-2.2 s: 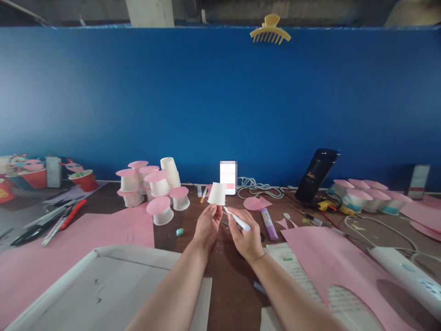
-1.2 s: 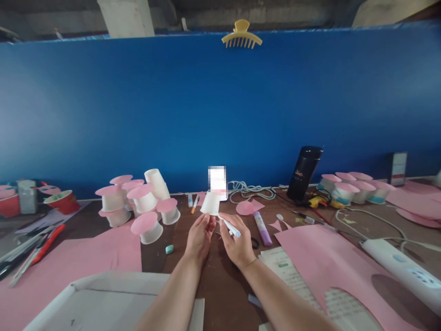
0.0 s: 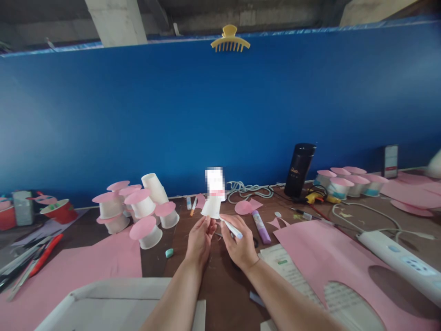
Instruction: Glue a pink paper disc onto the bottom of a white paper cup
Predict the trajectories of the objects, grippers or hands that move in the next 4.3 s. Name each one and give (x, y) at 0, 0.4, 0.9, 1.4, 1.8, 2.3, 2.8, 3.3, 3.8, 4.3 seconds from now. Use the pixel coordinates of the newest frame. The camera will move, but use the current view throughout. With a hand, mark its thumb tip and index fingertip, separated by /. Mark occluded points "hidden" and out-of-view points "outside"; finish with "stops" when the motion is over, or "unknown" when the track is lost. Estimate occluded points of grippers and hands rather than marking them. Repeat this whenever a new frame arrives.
white paper cup: (212, 208) (211, 207) (211, 208) (210, 207) (210, 207) (201, 204) (202, 207) (208, 207) (212, 210) (214, 211)
left hand: (211, 216)/(210, 217) (208, 218)/(208, 216) (208, 217)/(208, 217) (207, 219)/(208, 217) (208, 218)/(208, 217) (203, 218)/(202, 216) (202, 220)/(201, 217) (207, 220)/(207, 218) (209, 220)/(209, 219) (212, 220)/(212, 219)

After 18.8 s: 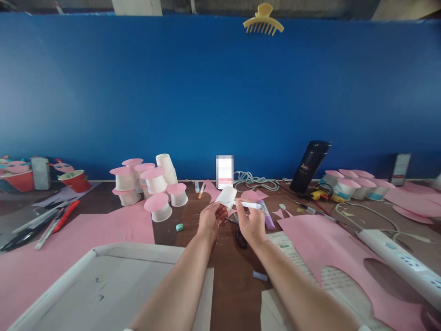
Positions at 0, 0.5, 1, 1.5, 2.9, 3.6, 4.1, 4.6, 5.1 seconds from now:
left hand: (219, 203)/(220, 203) (222, 202)/(222, 204) (223, 202)/(223, 205) (224, 202)/(224, 205) (228, 204)/(229, 207) (227, 203)/(227, 207) (227, 203)/(227, 208) (230, 204)/(231, 209) (225, 203)/(225, 206)

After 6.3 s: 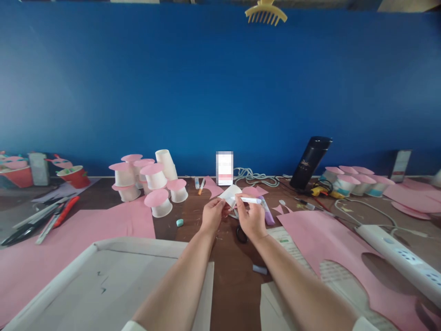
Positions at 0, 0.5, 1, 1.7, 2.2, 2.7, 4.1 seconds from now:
white paper cup: (231, 194) (227, 192) (229, 193) (227, 192) (221, 181) (231, 185) (222, 192)
left hand: (227, 199)/(227, 203) (219, 199)/(220, 199) (221, 199)/(221, 199) (221, 198)/(222, 199) (217, 194)/(219, 194) (228, 199)/(228, 197) (213, 191)/(222, 191)
right hand: (238, 198)/(235, 196) (240, 198)/(237, 195) (239, 198)/(236, 197) (239, 199)/(236, 194) (242, 196)/(241, 192) (243, 193)/(244, 191) (233, 198)/(234, 197)

